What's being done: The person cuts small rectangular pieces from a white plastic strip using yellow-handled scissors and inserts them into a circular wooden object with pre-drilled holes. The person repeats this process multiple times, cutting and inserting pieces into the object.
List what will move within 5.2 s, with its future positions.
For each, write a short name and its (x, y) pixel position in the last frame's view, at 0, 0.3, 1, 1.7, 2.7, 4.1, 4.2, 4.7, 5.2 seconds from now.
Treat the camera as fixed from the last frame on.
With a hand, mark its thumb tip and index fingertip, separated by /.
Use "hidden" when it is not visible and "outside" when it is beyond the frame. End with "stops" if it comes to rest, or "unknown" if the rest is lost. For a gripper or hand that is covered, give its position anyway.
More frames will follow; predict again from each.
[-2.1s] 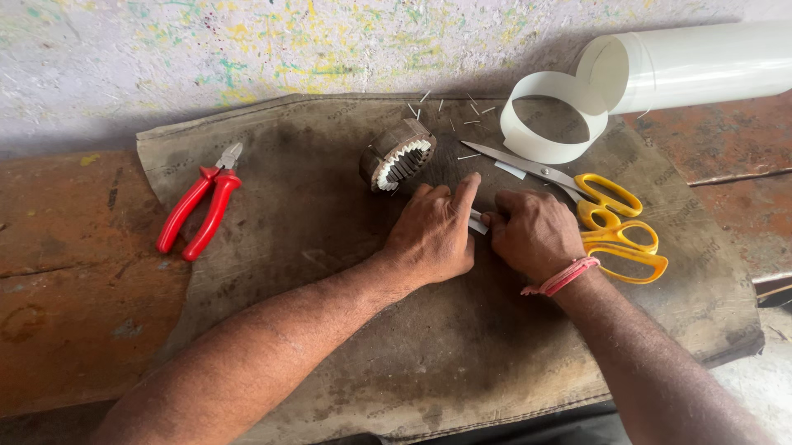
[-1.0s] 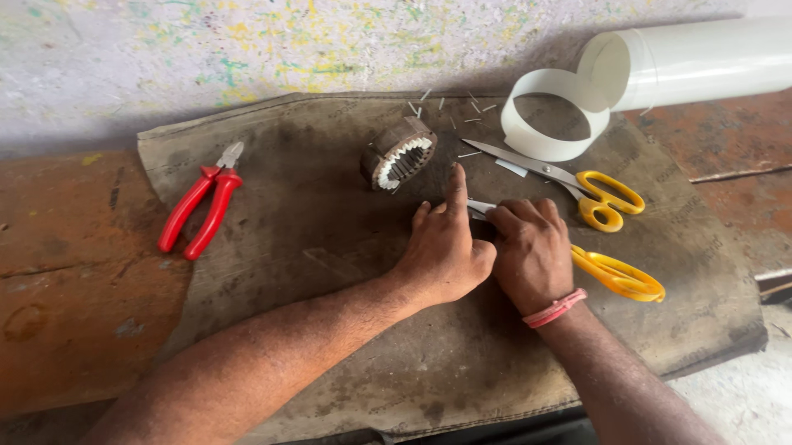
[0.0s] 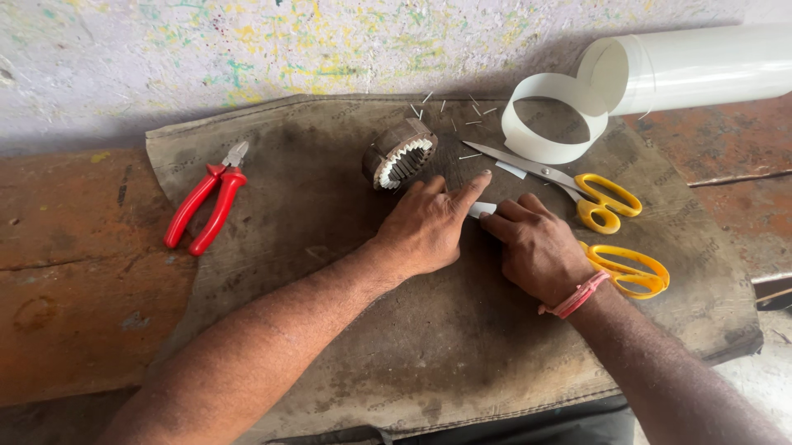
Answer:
large yellow-handled scissors: (563, 182) (563, 182) (563, 182) (563, 182) (563, 182) (563, 182) (563, 182) (564, 179) (565, 142)
slimmer yellow-handled scissors: (579, 251) (583, 252) (585, 247) (567, 237) stops
small white plastic piece: (483, 210) (483, 209) (484, 212) (451, 169) hidden hidden hidden (451, 166) (441, 149)
left hand: (452, 224)/(485, 172) (449, 226)/(482, 172) (470, 215)/(479, 176) (426, 138)/(411, 117) (404, 123)/(396, 125) (411, 155)/(435, 120) (431, 180)/(458, 150) (459, 172)/(461, 172) (444, 152)/(445, 159)
right hand: (508, 249)/(483, 225) (509, 248)/(482, 222) (514, 254)/(494, 236) (469, 174)/(463, 168) (418, 188)/(407, 164) (431, 190)/(443, 189) (458, 187)/(454, 179) (595, 207)/(585, 183) (592, 192)/(586, 144)

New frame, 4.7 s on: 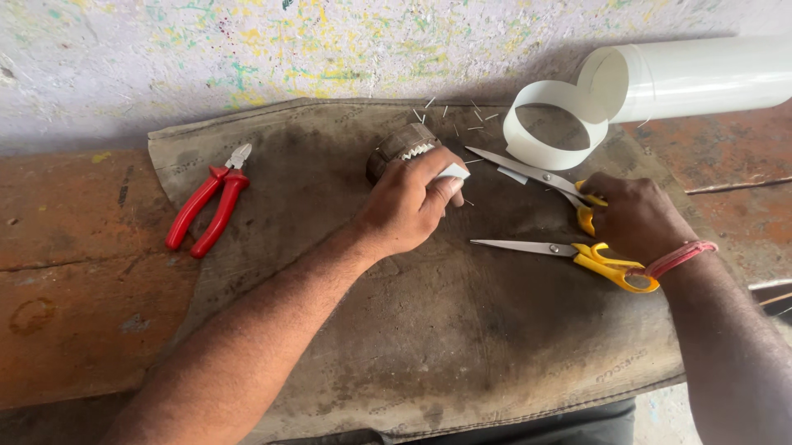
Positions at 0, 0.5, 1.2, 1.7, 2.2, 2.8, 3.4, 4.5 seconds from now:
large yellow-handled scissors: (564, 187) (567, 150) (483, 174) (479, 174) (479, 175) (479, 176) (479, 177) (563, 187)
slimmer yellow-handled scissors: (569, 252) (569, 252) (569, 252) (569, 252) (569, 252) (569, 252) (569, 252) (549, 230)
small white plastic piece: (453, 173) (443, 156) (443, 76) (436, 72) (438, 73) (438, 73) (434, 75) (471, 229)
left hand: (461, 179)/(463, 179) (446, 159)/(447, 166) (445, 71)/(446, 89) (439, 67)/(440, 87) (439, 68)/(442, 88) (438, 68)/(441, 88) (437, 70)/(436, 90) (464, 217)/(467, 215)
right hand: (595, 214)/(585, 190) (593, 200)/(587, 152) (508, 246)/(486, 190) (497, 245)/(485, 187) (496, 249)/(483, 188) (494, 248)/(485, 189) (491, 245)/(482, 194) (538, 232)/(538, 224)

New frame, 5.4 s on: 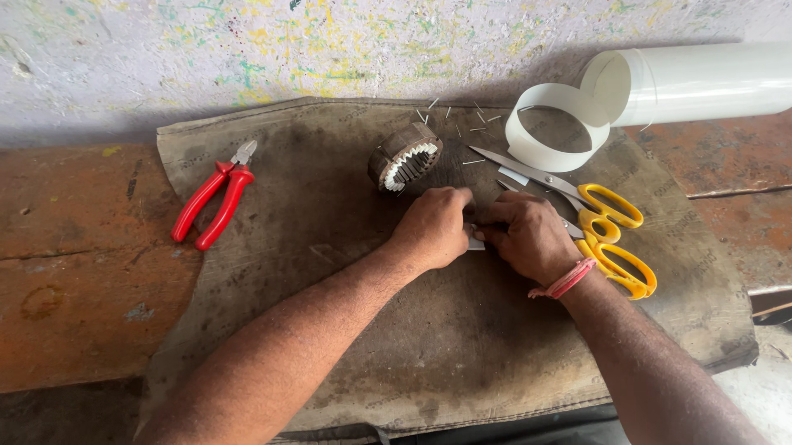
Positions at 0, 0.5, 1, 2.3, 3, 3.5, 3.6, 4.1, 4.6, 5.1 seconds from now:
slimmer yellow-handled scissors: (575, 234) (575, 234) (575, 234) (550, 213) (584, 253) (597, 262) (596, 261) (588, 256) (592, 265) (581, 265)
left hand: (465, 227)/(467, 205) (459, 230)/(462, 223) (459, 231)/(462, 227) (474, 252)/(465, 235) (469, 253)/(460, 242) (464, 253)/(461, 239) (465, 252)/(462, 237) (459, 257)/(458, 235) (468, 249)/(462, 235) (470, 226)/(454, 227)
right hand: (478, 234)/(473, 218) (488, 236)/(480, 228) (485, 237)/(478, 230) (543, 223)/(543, 207) (522, 231)/(524, 225) (496, 230)/(511, 230) (496, 231)/(512, 230) (496, 225)/(513, 226) (496, 224)/(514, 226) (505, 216)/(517, 219)

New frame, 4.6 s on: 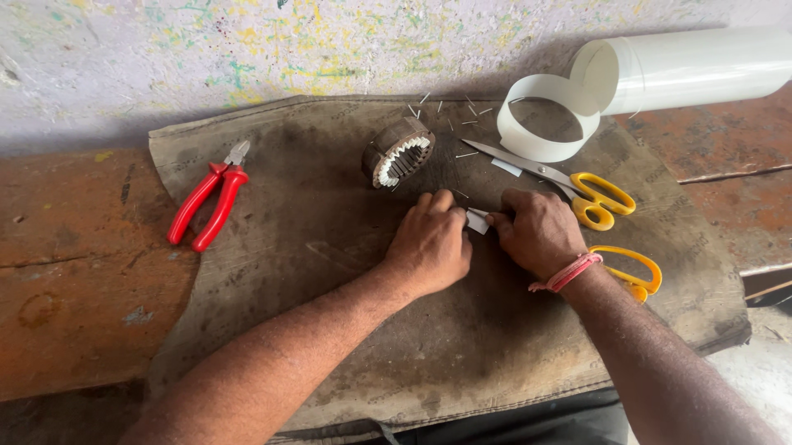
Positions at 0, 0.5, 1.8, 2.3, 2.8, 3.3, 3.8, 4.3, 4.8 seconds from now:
slimmer yellow-handled scissors: (584, 251) (573, 251) (556, 214) (544, 215) (554, 231) (564, 229) (551, 231) stops
small white plastic piece: (476, 221) (471, 215) (453, 215) (451, 219) (454, 219) (454, 219) (456, 218) (452, 202) (445, 208)
left hand: (462, 241)/(455, 227) (463, 218)/(447, 220) (427, 221)/(455, 182) (421, 223)/(445, 192) (421, 221)/(443, 201) (422, 223)/(440, 196) (426, 212)/(441, 194) (447, 209)/(443, 197) (430, 205)/(434, 197)
right hand: (489, 215)/(507, 216) (497, 206)/(509, 209) (487, 234)/(473, 220) (481, 234)/(450, 221) (487, 244)/(460, 230) (488, 248)/(472, 235) (470, 228)/(448, 206) (465, 210)/(466, 205) (452, 220)/(443, 194)

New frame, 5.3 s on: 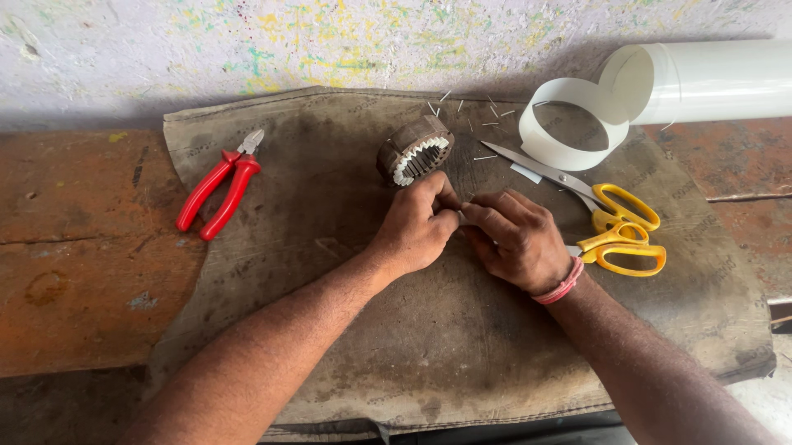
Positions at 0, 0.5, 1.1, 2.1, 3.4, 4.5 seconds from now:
round slotted ring (stator core): (416, 150) (416, 150) (416, 150) (416, 150) (416, 150) (405, 136)
small white plastic piece: (465, 216) (472, 213) (468, 217) (471, 211) (463, 218) (442, 153)
left hand: (452, 214)/(453, 209) (459, 214)/(457, 207) (453, 211)/(455, 207) (454, 210)/(454, 205) (453, 214)/(453, 212) (381, 93)/(390, 98)
right hand: (471, 232)/(464, 207) (487, 217)/(487, 211) (469, 233)/(467, 203) (482, 218)/(484, 203) (475, 235)/(466, 210) (441, 162)/(448, 148)

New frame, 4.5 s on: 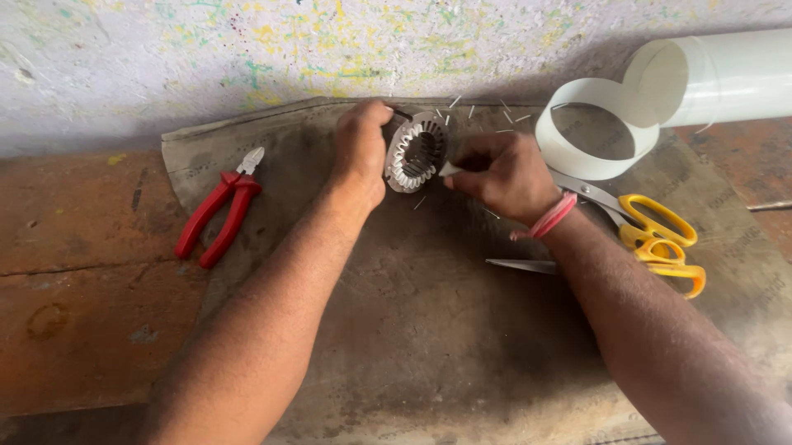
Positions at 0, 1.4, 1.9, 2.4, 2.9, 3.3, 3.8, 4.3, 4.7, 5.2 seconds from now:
round slotted ring (stator core): (411, 152) (433, 145) (436, 142) (437, 142) (438, 141) (438, 144) (439, 143) (440, 144) (438, 145) (434, 148)
left hand: (384, 108)/(394, 113) (420, 103)/(423, 122) (424, 103)/(428, 119) (424, 105)/(428, 123) (423, 104)/(427, 122) (424, 108)/(428, 120) (428, 108)/(429, 122) (435, 109)/(434, 122) stops
right hand: (449, 180)/(455, 164) (443, 173)/(442, 165) (447, 173)/(446, 162) (441, 184)/(444, 175) (439, 181)/(450, 178) (447, 193)/(467, 167) (458, 183)/(471, 177) (456, 178)/(468, 174) (451, 177)/(462, 168) (450, 177)/(457, 168)

